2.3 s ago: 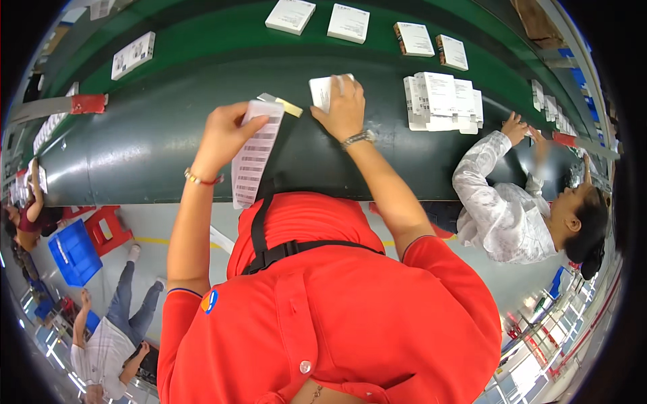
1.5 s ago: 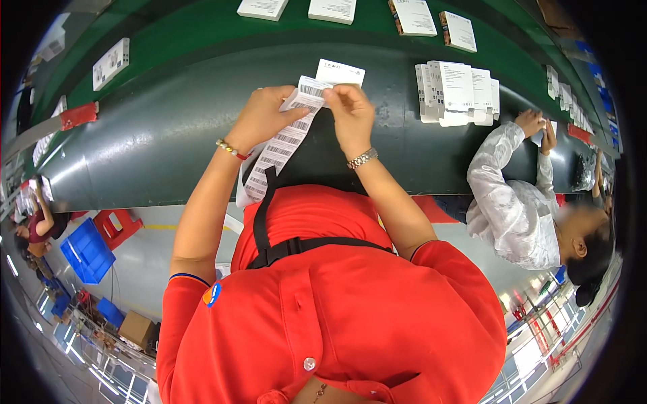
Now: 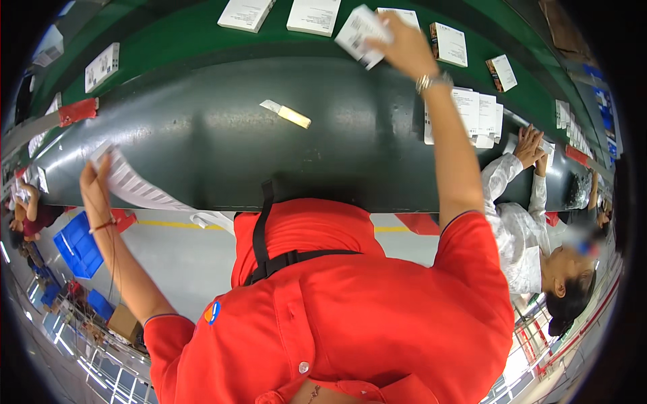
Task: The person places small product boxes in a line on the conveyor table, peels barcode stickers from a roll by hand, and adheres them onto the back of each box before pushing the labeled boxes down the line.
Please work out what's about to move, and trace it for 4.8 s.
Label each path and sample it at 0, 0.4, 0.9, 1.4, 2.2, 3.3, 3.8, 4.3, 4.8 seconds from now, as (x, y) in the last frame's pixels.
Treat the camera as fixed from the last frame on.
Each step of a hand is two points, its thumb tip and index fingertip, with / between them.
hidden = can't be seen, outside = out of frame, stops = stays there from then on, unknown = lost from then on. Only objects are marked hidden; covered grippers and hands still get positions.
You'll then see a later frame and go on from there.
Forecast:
barcode sticker strip: (136, 187) (127, 141) (213, 88) (210, 88) (209, 79) (229, 87) (200, 85) (186, 82) (203, 71)
small white earbud box: (364, 36) (339, 20) (289, 5) stops
small white earbud box: (246, 12) (246, 12) (246, 12) (246, 12) (246, 12) (246, 12) (219, 15) (198, 13) (197, 7)
small white earbud box: (314, 14) (314, 14) (314, 14) (314, 14) (314, 14) (314, 14) (268, 12) (255, 12) (238, 21)
left hand: (106, 158)/(108, 157) (116, 94)/(121, 89) (230, 28)/(232, 30) (216, 37)/(217, 37) (215, 29)/(211, 31) (249, 36)/(235, 36) (203, 36)/(196, 35) (187, 30)/(193, 27) outside
right hand: (364, 45)/(374, 23) (347, 8)/outside (243, 32)/(248, 21) (238, 15)/(244, 15) (246, 4)/(256, 1) (275, 3)/(283, 8) (267, 29)/outside (245, 16)/outside (244, 6)/outside

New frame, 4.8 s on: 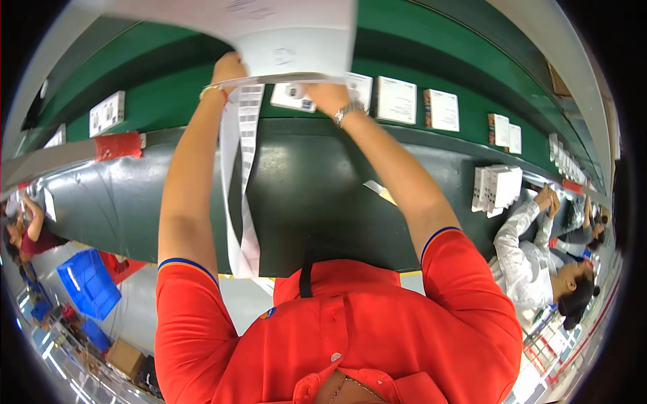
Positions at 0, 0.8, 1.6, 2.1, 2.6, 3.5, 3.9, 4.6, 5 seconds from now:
barcode sticker strip: (249, 136) (333, 166) (340, 158) (371, 155) (378, 165) (342, 163) (304, 141) (328, 292) (248, 324)
small white earbud box: (247, 77) (233, 72) stops
small white earbud box: (294, 95) (272, 97) stops
small white earbud box: (396, 100) (396, 100) (380, 95) (394, 94) (394, 94) (373, 92) (338, 83) (314, 87) (314, 87)
small white earbud box: (442, 110) (442, 110) (442, 110) (442, 110) (442, 110) (408, 97) (372, 86) (353, 85) (353, 85)
left hand: (253, 61)/(246, 57) (348, 123)/(336, 122) (359, 111)/(348, 107) (393, 119)/(385, 118) (401, 123)/(384, 122) (349, 113)/(342, 110) (328, 77)/(314, 71) (436, 244)/(416, 211) (282, 355)/(264, 329)
right hand: (298, 80)/(301, 69) (370, 104)/(372, 108) (379, 86)/(387, 83) (391, 108)/(390, 114) (416, 87)/(417, 92) (396, 113)/(409, 83) (388, 72)/(391, 68) (300, 277)/(290, 278) (260, 285)/(259, 274)

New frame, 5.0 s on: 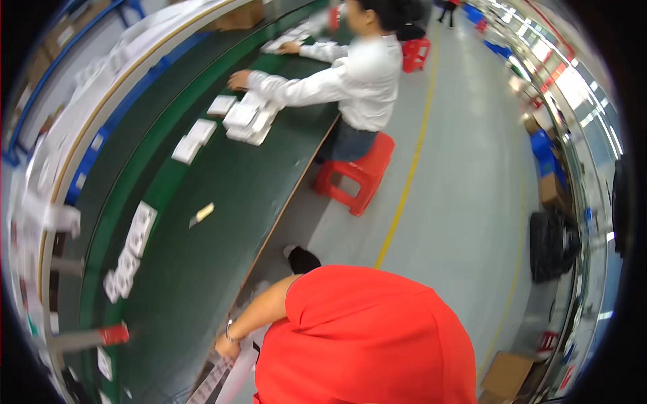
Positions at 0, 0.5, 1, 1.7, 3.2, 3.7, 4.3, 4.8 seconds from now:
barcode sticker strip: (210, 382) outside (140, 270) (211, 201) (176, 281) (183, 281) (180, 264) (190, 267)
small white earbud box: (221, 105) (221, 105) (221, 105) (212, 130) (188, 203) stops
small white earbud box: hidden (217, 105) (215, 94) (209, 109) (200, 182) stops
left hand: (127, 338)/(126, 335) outside (125, 249)/(131, 254) (200, 177)/(201, 178) (163, 264)/(164, 268) (170, 257)/(169, 265) (161, 244)/(167, 244) (180, 243)/(179, 249)
right hand: (236, 361)/(233, 356) (227, 403)/(224, 400) (224, 106)/(226, 88) (221, 130)/(218, 108) (153, 238)/(155, 236) (162, 239)/(167, 236) (174, 246)/(178, 245) (180, 221)/(183, 219)

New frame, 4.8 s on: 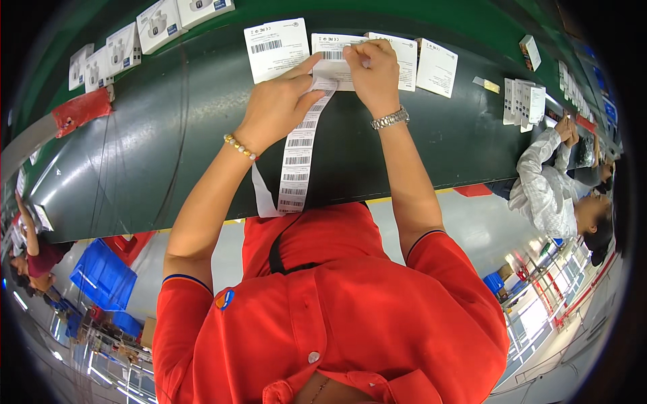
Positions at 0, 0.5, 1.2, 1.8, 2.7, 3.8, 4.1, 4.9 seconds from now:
barcode sticker strip: (300, 149) (324, 133) (350, 143) (381, 129) (391, 143) (207, 94) (181, 114) (136, 204)
small yellow-handled knife: (487, 85) (487, 85) (487, 85) (487, 85) (487, 85) (487, 85) (493, 79) (136, 137)
small white earbud box: (277, 49) (277, 49) (277, 49) (277, 49) (277, 49) (181, 11) outside outside
small white earbud box: (339, 61) (339, 61) (339, 61) (339, 61) (339, 61) outside outside outside
small white earbud box: (397, 62) (397, 62) (397, 62) (397, 62) (397, 62) outside outside outside
small white earbud box: (437, 68) (437, 68) (437, 68) (437, 68) (425, 67) outside outside outside
left hand: (319, 94)/(303, 93) (340, 81)/(328, 86) (376, 92)/(356, 87) (402, 86)/(392, 81) (408, 93)/(397, 91) (176, 10)/(177, 13) (100, 71)/(109, 59) (96, 213)/(93, 198)
right hand: (345, 51)/(352, 52) (352, 79)/(354, 80) (393, 49)/(399, 51) (398, 82)/(399, 82) (440, 64)/(460, 59) outside (477, 71)/(486, 61) (182, 82)/(189, 65)

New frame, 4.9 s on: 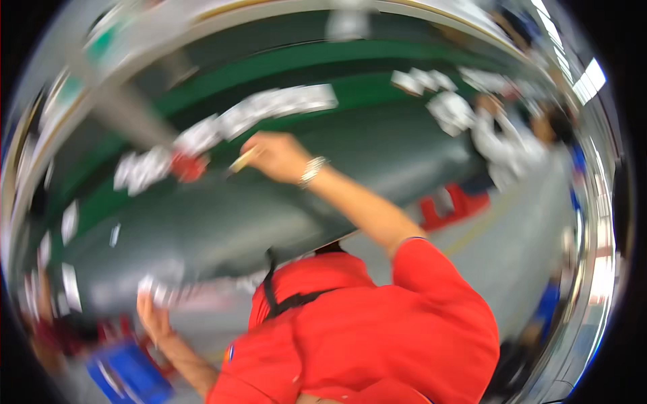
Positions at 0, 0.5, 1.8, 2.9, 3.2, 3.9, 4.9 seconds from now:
barcode sticker strip: (192, 293) (192, 331) (278, 372) hidden hidden (357, 251) (372, 127)
small white earbud box: (425, 80) (425, 80) (425, 80) (425, 80) (425, 80) (425, 80) (396, 83)
small white earbud box: (442, 80) (442, 80) (442, 80) (442, 80) (442, 80) (442, 80) (410, 77)
left hand: (149, 293)/(147, 281) (176, 338)/(173, 329) (270, 352)/(270, 346) (318, 378)/(315, 371) (306, 365)/(299, 364) (351, 267)/(348, 267) (370, 93)/(368, 97)
right hand: (251, 158)/(252, 151) (172, 143)/(167, 139) (282, 228)/(273, 228) (345, 259)/(333, 261) (359, 258)/(344, 261) (455, 214)/(450, 213) (394, 91)/(396, 83)

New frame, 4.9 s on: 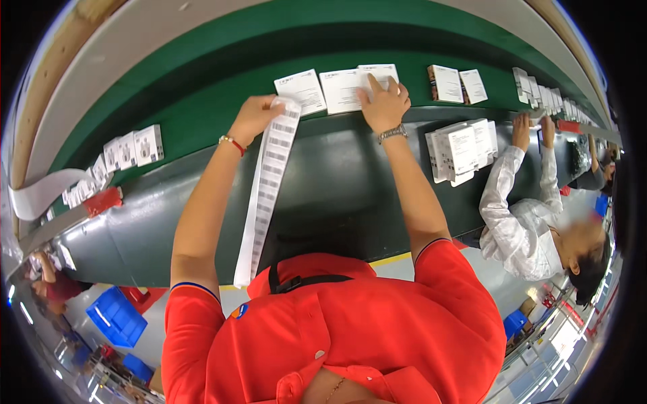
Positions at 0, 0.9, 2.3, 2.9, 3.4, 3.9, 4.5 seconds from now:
barcode sticker strip: (271, 177) (253, 192) (263, 190) (268, 176) (275, 183) (280, 189) (240, 196)
small white earbud box: (300, 93) (300, 93) (300, 93) (300, 93) (300, 93) (300, 93) (234, 110)
small white earbud box: (343, 91) (269, 111) (269, 111) (269, 111) (269, 111) (269, 111) (274, 105)
small white earbud box: (379, 82) (308, 101) (308, 101) (308, 101) (308, 101) (308, 101) (309, 95)
left hand: (286, 106)/(289, 109) (273, 129)/(262, 134) (288, 128)/(282, 123) (280, 108)/(278, 111) (298, 123)/(294, 121) (307, 125)/(297, 124) (232, 136)/(229, 128)
right hand: (353, 92)/(364, 74) (296, 83)/(304, 85) (310, 85)/(316, 87) (295, 103)/(299, 98) (327, 86)/(332, 86) (322, 83)/(327, 86) (310, 117)/(326, 80)

